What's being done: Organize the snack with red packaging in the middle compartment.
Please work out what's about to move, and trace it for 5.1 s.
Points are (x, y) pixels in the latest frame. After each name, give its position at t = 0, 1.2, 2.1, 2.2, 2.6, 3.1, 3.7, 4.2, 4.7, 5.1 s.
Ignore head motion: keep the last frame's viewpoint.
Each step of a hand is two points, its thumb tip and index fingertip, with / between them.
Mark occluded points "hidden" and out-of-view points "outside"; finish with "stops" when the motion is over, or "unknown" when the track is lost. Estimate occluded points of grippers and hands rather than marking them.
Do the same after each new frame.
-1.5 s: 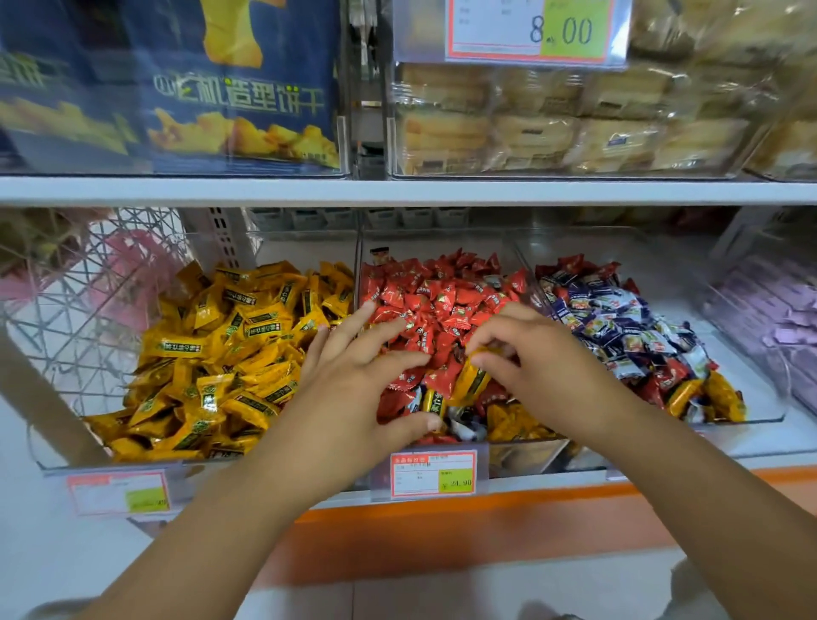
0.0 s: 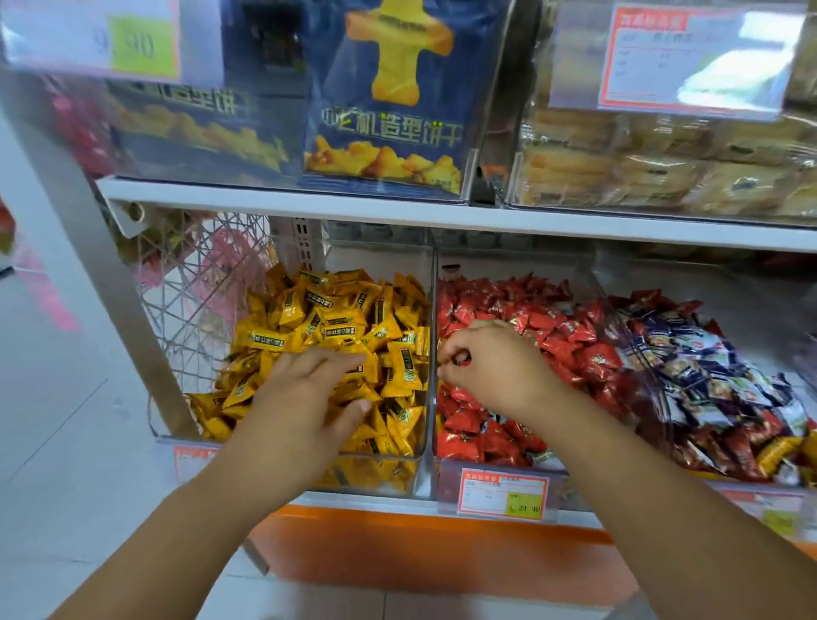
yellow wrapped candy: hidden hidden (550, 396) (549, 395) (543, 360) hidden hidden hidden hidden hidden
yellow wrapped candy: hidden hidden (599, 454) (599, 454) (599, 454) (588, 453) (542, 381) (496, 362) hidden hidden
left hand: (376, 401)/(367, 350) (454, 404)/(437, 328) (409, 350)/(404, 311) (480, 375)/(481, 345) (546, 409)/(524, 353) (411, 345)/(400, 300) (538, 403)/(539, 365) (522, 375)/(505, 351) (496, 377)/(495, 340) (530, 460)/(521, 431)
right hand: (434, 371)/(436, 358) (447, 361)/(435, 339) (593, 414)/(560, 405) (574, 425)/(542, 399) (553, 357)/(557, 344) (582, 462)/(542, 429) (550, 401)/(533, 371) (535, 355)/(530, 330) (601, 434)/(577, 443) (582, 456)/(574, 461)

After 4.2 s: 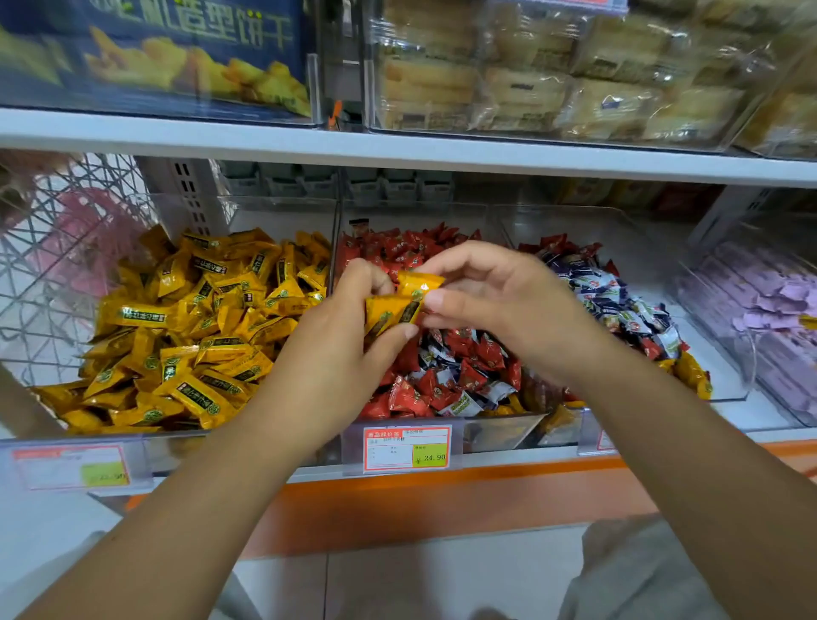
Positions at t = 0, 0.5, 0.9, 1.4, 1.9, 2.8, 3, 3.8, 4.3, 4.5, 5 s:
yellow wrapped candy: hidden hidden hidden (465, 396) (436, 361) (401, 315) (390, 303) (396, 325) (397, 327) (396, 327) (290, 253)
yellow wrapped candy: hidden hidden hidden hidden hidden (477, 372) (435, 337) (401, 350) (402, 351) (400, 352) (296, 284)
yellow wrapped candy: hidden hidden hidden hidden hidden hidden hidden hidden (478, 406) (474, 387) (323, 265)
left hand: (417, 325)/(396, 302) (387, 329)/(391, 292) (429, 410)/(426, 383) (422, 408)/(423, 381) (429, 375)/(425, 345) (407, 329)/(408, 293) (415, 329)/(410, 291) (441, 369)/(402, 314) (443, 371)/(405, 317) (443, 375)/(410, 308) (340, 283)/(307, 258)
right hand: (427, 303)/(418, 276) (501, 377)/(479, 388) (489, 399)/(485, 405) (465, 401)/(432, 375) (440, 352)/(428, 327) (466, 340)/(447, 332) (450, 306)/(431, 297) (481, 394)/(445, 412) (479, 393)/(452, 393) (473, 353)/(451, 353) (432, 286)/(417, 261)

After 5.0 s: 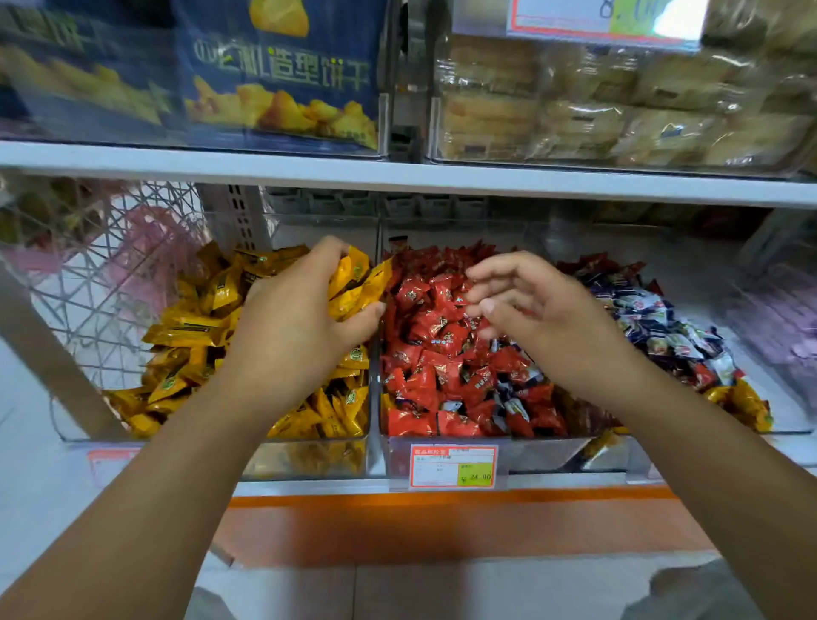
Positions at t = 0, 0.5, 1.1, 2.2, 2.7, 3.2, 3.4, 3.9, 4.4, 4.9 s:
yellow wrapped candy: hidden hidden hidden hidden (435, 334) (310, 254) (307, 275) (301, 323) stops
blue and white wrapped candy: hidden hidden hidden hidden hidden (463, 384) (460, 383) (440, 390) (431, 400) (431, 399)
left hand: (389, 302)/(358, 277) (402, 368)/(401, 294) (394, 393)/(388, 301) (382, 343)/(384, 311) (407, 357)/(399, 309) (324, 276)/(323, 242) (354, 324)/(347, 259) (397, 394)/(383, 304) (386, 403)/(376, 304) (387, 406)/(374, 306)
right hand: (478, 306)/(464, 282) (437, 363)/(421, 332) (377, 410)/(383, 380) (420, 407)/(432, 378) (434, 358)/(434, 338) (443, 360)/(427, 358) (449, 394)/(419, 375) (432, 400)/(408, 390) (430, 426)/(394, 381) (423, 420)/(398, 398)

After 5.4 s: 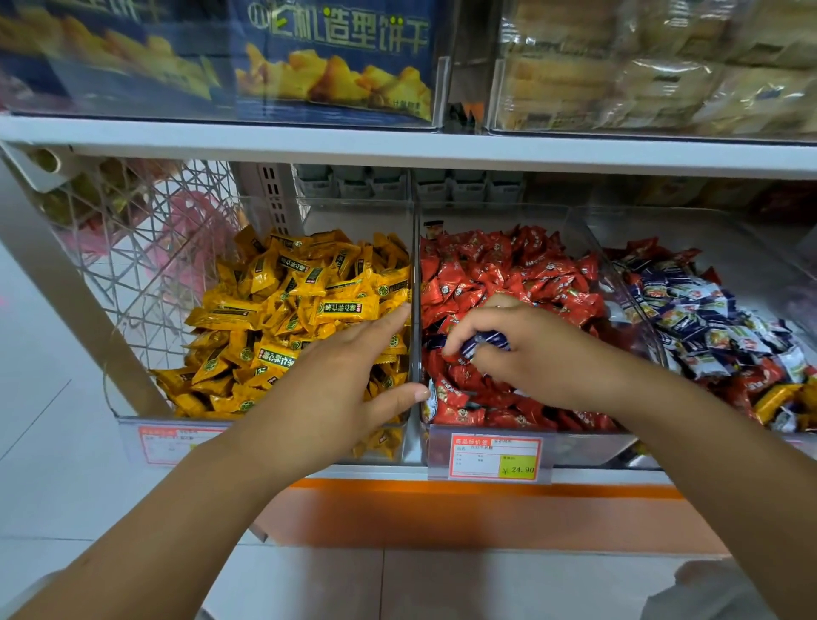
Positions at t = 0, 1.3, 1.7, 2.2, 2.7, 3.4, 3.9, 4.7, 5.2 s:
blue and white wrapped candy: (483, 343) (691, 265) hidden hidden hidden hidden hidden hidden hidden
blue and white wrapped candy: hidden (533, 348) (533, 348) (533, 348) (528, 349) (485, 343) hidden hidden hidden
blue and white wrapped candy: hidden (523, 391) (523, 391) (523, 391) (523, 391) (523, 391) (523, 391) (517, 383) (532, 368)
left hand: (429, 392)/(414, 294) (472, 339)/(451, 267) (464, 340)/(443, 266) (452, 352)/(433, 268) (452, 353)/(437, 267) (483, 350)/(485, 319) (460, 363)/(461, 295) (447, 407)/(433, 297) (449, 401)/(431, 294)
right hand: (466, 347)/(438, 351) (660, 272)/(672, 252) (649, 299)/(664, 266) (519, 370)/(507, 310) (510, 367)/(510, 337) (471, 372)/(483, 317) (663, 279)/(687, 245) (521, 393)/(490, 376) (519, 385)/(501, 356)

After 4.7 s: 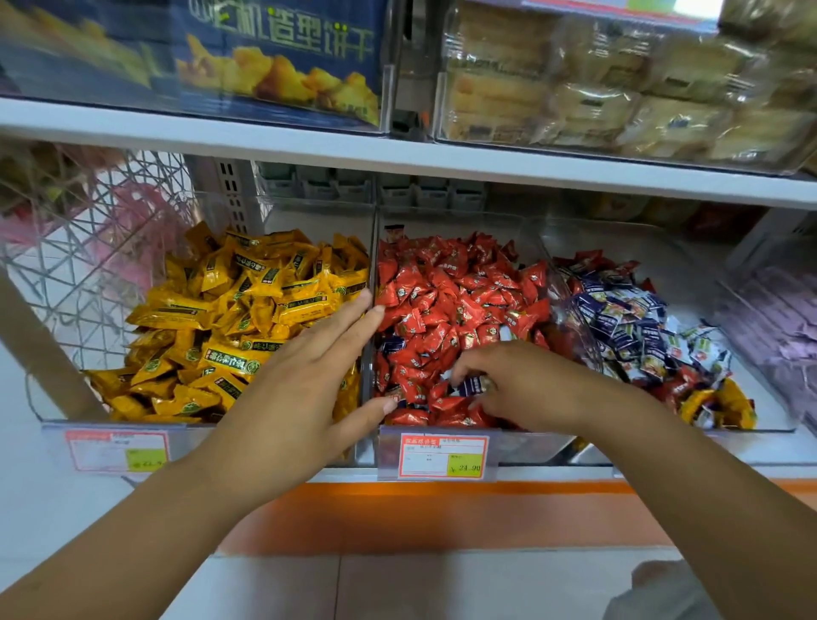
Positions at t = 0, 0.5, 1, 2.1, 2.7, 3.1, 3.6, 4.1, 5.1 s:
blue and white wrapped candy: (470, 385) (484, 370) (584, 294) hidden hidden hidden hidden hidden hidden
blue and white wrapped candy: (392, 344) (392, 344) (392, 344) (391, 351) (428, 355) (430, 345) (420, 384) (419, 348) (465, 336)
blue and white wrapped candy: hidden hidden hidden (393, 400) (393, 400) (393, 400) (395, 404) (400, 362) hidden
left hand: (395, 406)/(385, 299) (399, 401)/(384, 296) (393, 398)/(377, 299) (376, 422)/(350, 379) stops
right hand: (472, 394)/(443, 377) (469, 386)/(454, 358) (540, 285)/(533, 263) (398, 353)/(377, 324) (440, 345)/(427, 340) (449, 329)/(440, 331) (387, 408)/(386, 386) (399, 354)/(387, 344) (434, 344)/(435, 347)

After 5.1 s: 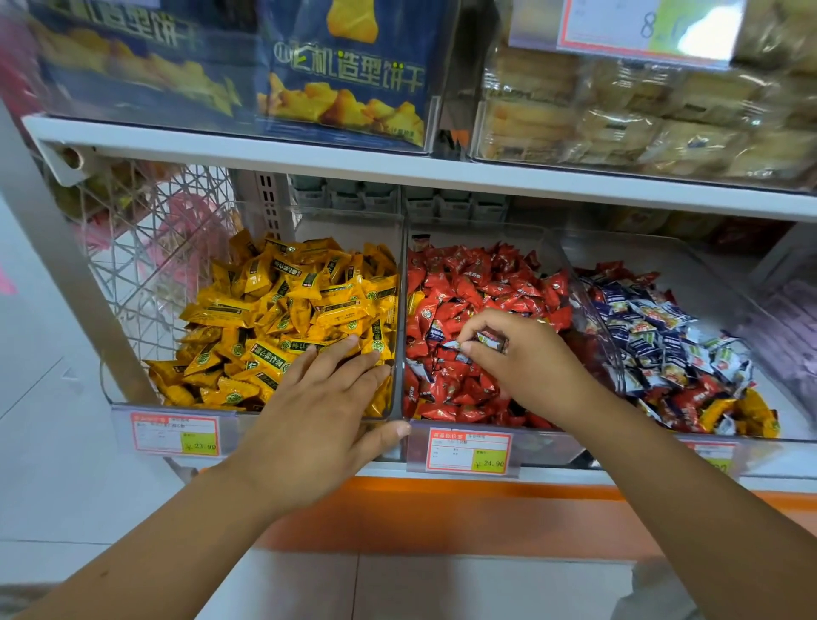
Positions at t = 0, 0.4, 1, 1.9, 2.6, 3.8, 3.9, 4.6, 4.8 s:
blue and white wrapped candy: (490, 339) (450, 367) (515, 335) hidden hidden hidden hidden hidden hidden
blue and white wrapped candy: (417, 371) (417, 371) (456, 332) hidden hidden hidden hidden hidden hidden
blue and white wrapped candy: hidden hidden hidden (435, 331) (435, 334) (458, 390) (453, 394) (458, 330) (481, 324)
yellow wrapped candy: hidden hidden hidden hidden hidden hidden hidden (411, 337) (343, 269)
left hand: (406, 414)/(377, 377) (405, 414)/(378, 376) (405, 418)/(378, 379) (407, 415)/(379, 379) (406, 418)/(379, 379) (406, 417)/(379, 379) (408, 415)/(380, 379) (435, 361)/(420, 305) (362, 297)/(361, 269)
right hand: (461, 346)/(462, 349) (415, 378)/(424, 360) (471, 333)/(471, 331) (457, 381)/(440, 347) (428, 335)/(428, 322) (437, 401)/(413, 410) (430, 418)/(402, 409) (418, 348)/(409, 336) (443, 334)/(429, 335)

